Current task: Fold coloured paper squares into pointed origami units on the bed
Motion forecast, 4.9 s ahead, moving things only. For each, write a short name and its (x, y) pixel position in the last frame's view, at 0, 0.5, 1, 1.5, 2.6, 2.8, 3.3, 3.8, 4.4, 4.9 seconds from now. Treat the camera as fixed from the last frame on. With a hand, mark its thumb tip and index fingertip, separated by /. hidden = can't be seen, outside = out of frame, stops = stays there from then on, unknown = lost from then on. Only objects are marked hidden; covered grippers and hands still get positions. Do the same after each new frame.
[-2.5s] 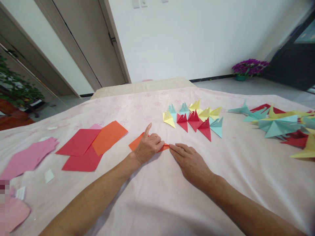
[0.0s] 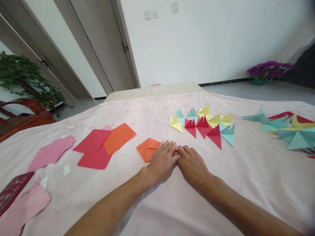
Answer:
orange paper square: (152, 149) (154, 149) (159, 149) (159, 149) (160, 149) (164, 153) (170, 152) (166, 158) (163, 154) (167, 151)
left hand: (179, 156)/(178, 145) (171, 160)/(166, 142) (160, 152)/(159, 140) (159, 151)/(159, 139) (157, 157)/(159, 159) (158, 160)/(161, 162) (166, 172)/(169, 171) (159, 146)/(158, 139) (151, 138)/(151, 141) (154, 138)/(154, 141)
right hand: (179, 160)/(177, 160) (182, 159)/(174, 152) (189, 157)/(181, 153) (172, 166)/(169, 151) (173, 146)/(169, 137) (172, 148)/(171, 136) (180, 144)/(175, 135) (175, 145)/(168, 136) (178, 146)/(181, 129) (179, 147)/(184, 130)

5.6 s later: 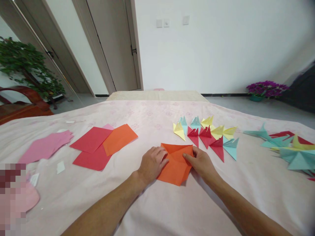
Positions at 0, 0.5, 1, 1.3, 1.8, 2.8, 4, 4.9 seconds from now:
orange paper square: (175, 163) (176, 168) (173, 169) (173, 171) (172, 170) (173, 171) (177, 175) (171, 168)
left hand: (167, 159)/(168, 155) (170, 163)/(171, 153) (165, 155)/(165, 147) (163, 153)/(164, 145) (161, 152)/(164, 146) (161, 151)/(165, 147) (173, 151)/(164, 144) (164, 140)/(160, 131)

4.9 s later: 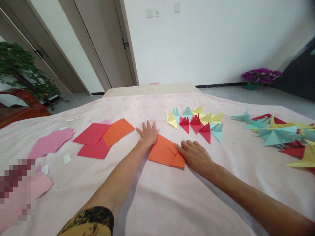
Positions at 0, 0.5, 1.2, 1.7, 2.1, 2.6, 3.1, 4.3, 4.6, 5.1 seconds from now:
orange paper square: (165, 152) (163, 151) (170, 144) (171, 139) (171, 138) (172, 143) (172, 147) (160, 150) stops
left hand: (159, 129)/(155, 122) (149, 136)/(157, 130) (158, 139)/(163, 138) (156, 136)/(162, 134) (158, 134)/(161, 134) (157, 137)/(159, 139) (166, 143)/(159, 130) (164, 138)/(163, 136) stops
right hand: (184, 151)/(177, 147) (171, 148)/(166, 139) (176, 152)/(167, 143) (176, 142)/(178, 149) (176, 137)/(175, 138) (181, 147)/(177, 147) (174, 135)/(168, 138) (176, 149)/(168, 147) (180, 148)/(173, 148) (181, 149)/(174, 148)

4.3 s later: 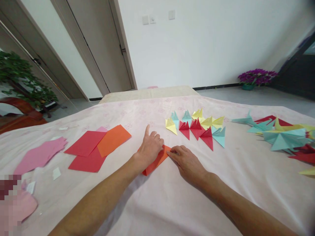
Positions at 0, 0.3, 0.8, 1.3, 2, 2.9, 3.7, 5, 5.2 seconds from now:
left hand: (163, 146)/(162, 143) (164, 148)/(161, 141) (163, 146)/(161, 144) (162, 151)/(163, 151) (162, 152)/(166, 151) (162, 152)/(164, 153) (161, 152)/(163, 154) (155, 158)/(153, 159) (159, 157)/(155, 157)
right hand: (176, 158)/(167, 155) (180, 157)/(173, 157) (182, 158)/(173, 157) (181, 157)/(172, 155) (183, 155)/(173, 154) (183, 156)/(175, 155) (181, 156)/(173, 152) (180, 158)/(174, 154) (180, 158)/(175, 155)

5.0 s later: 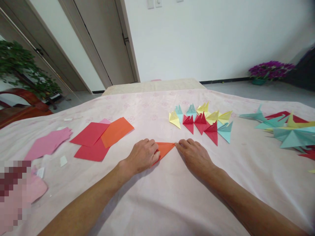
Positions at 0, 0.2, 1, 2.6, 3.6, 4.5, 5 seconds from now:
orange paper square: (160, 151) (160, 151) (159, 153) (155, 152) (158, 153) (163, 155) (167, 156)
left hand: (158, 151)/(156, 152) (162, 150)/(158, 149) (160, 150)/(170, 144) unknown
right hand: (183, 152)/(177, 148) (183, 151)/(178, 148) (185, 150)/(178, 150) (185, 150)/(179, 144) (169, 153)/(168, 157) (179, 145)/(179, 133) (178, 148)/(173, 142)

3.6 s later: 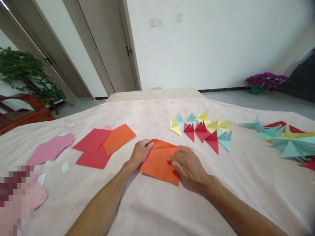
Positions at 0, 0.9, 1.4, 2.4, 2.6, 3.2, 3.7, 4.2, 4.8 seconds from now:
orange paper square: (160, 161) (165, 163) (169, 164) (163, 168) stops
left hand: (154, 143)/(152, 149) (156, 145)/(155, 137) (162, 156)/(163, 152) (154, 148)/(156, 146) (154, 147)/(156, 146) (153, 148)/(156, 144) stops
right hand: (171, 161)/(170, 165) (181, 153)/(180, 141) (180, 156)/(175, 149) (172, 166)/(160, 155) (171, 166)/(160, 156) (167, 164)/(160, 154) (167, 165)/(159, 151) (177, 163)/(164, 154) (173, 164)/(163, 156)

